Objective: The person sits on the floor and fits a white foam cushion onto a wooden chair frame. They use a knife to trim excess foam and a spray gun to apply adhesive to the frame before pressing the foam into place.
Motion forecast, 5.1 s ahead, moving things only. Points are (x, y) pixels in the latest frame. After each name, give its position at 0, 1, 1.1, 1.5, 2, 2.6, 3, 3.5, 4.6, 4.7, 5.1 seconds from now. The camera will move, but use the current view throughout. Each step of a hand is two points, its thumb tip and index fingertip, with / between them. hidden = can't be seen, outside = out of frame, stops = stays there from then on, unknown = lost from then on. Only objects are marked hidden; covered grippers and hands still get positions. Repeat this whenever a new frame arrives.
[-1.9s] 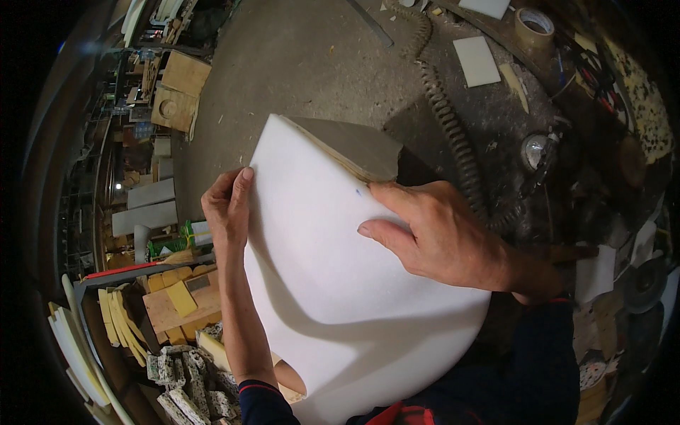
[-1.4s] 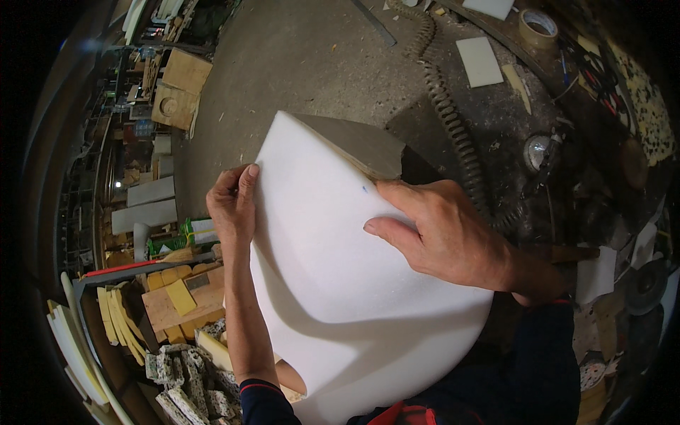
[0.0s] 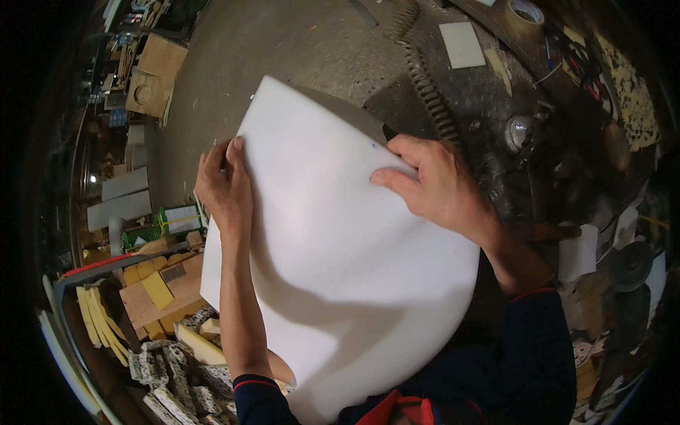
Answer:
white foam sheet: (335, 250) (324, 290) (329, 290) (341, 285) (330, 287) (332, 253) (286, 312) (287, 296) (295, 286) (299, 284) (319, 271)
left hand: (237, 140)/(235, 144) (227, 252)/(203, 235) (228, 249)/(204, 231) (228, 247)/(204, 229) (222, 238)/(200, 220) (241, 321)/(221, 320) (237, 323)/(246, 306) (265, 288)/(271, 282) (290, 259)/(299, 257) (292, 259)/(298, 256) (290, 270)/(295, 268)
right hand: (380, 174)/(393, 164) (240, 205)/(224, 150) (233, 255)/(212, 207) (255, 84)/(280, 28) (252, 230)/(237, 173) (232, 180)/(220, 135) (207, 253)/(193, 224) (205, 243)/(188, 215) (210, 277)/(188, 243) (210, 276)/(188, 243) (214, 275)/(192, 237)

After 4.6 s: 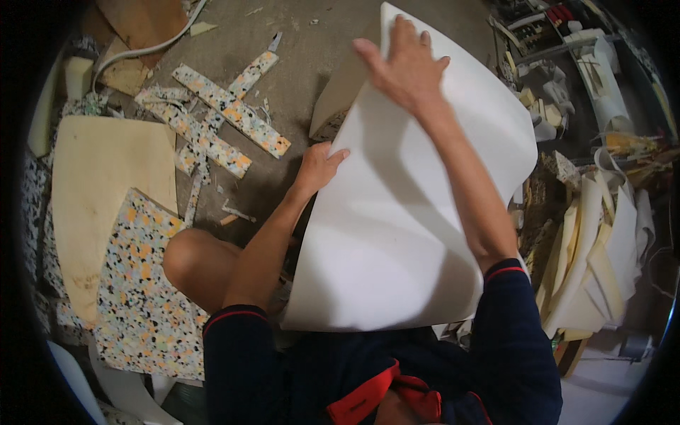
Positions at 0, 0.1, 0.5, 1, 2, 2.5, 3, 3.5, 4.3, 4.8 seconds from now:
white foam sheet: (404, 197) (403, 198) (402, 202) (420, 197) (500, 205) (497, 206) (475, 204) (444, 205) (475, 211) (462, 192)
left hand: (347, 152)/(339, 157) (344, 154)/(338, 156) (323, 156)/(315, 157) (312, 158)/(301, 160) (516, 126)/(513, 100) (521, 144)/(518, 110) (510, 149)/(526, 122) (478, 190)/(494, 176) (490, 134)/(493, 95) (494, 140)/(493, 96)
right hand: (350, 56)/(402, 25) (337, 50)/(400, 24) (371, 71)/(424, 44) (521, 166)/(527, 177) (510, 205)/(510, 209) (492, 203)/(492, 209) (471, 175)/(469, 185) (465, 183)/(465, 190) (502, 176)/(529, 158) (517, 165)/(535, 156)

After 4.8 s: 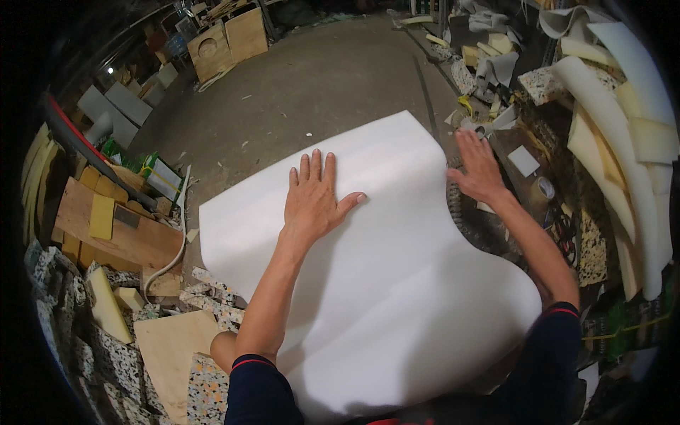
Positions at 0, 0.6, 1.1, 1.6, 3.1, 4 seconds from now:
white foam sheet: (367, 271) (368, 281) (363, 289) (349, 298) (328, 276) (337, 274)
left hand: (360, 194)/(326, 156) (367, 202)/(328, 161) (372, 205)/(332, 165) (222, 203)/(205, 192) (256, 276)/(245, 283) (282, 330)/(283, 327)
right hand: (443, 169)/(458, 133) (384, 138)/(403, 115) (393, 110)/(421, 107) (396, 116)/(421, 100) (317, 139)/(326, 124) (260, 201)/(270, 160)

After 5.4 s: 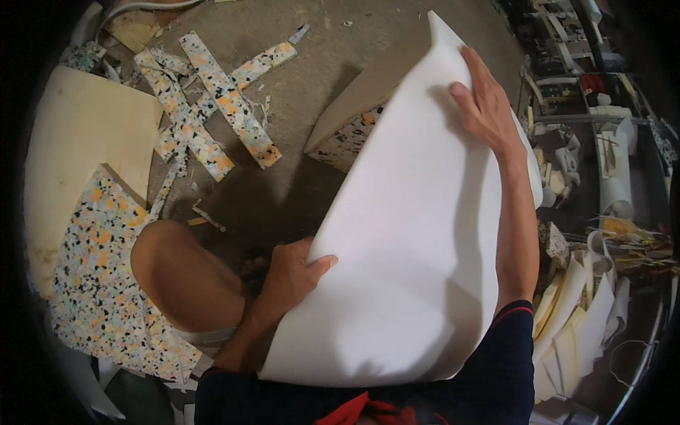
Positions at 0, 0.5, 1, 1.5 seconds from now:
left hand: (331, 258)/(330, 253) (329, 259)/(323, 251) (324, 252)/(317, 244) (316, 248)/(309, 243)
right hand: (449, 88)/(468, 52) (407, 115)/(448, 39) (401, 119)/(449, 42) (419, 0)/(428, 12)

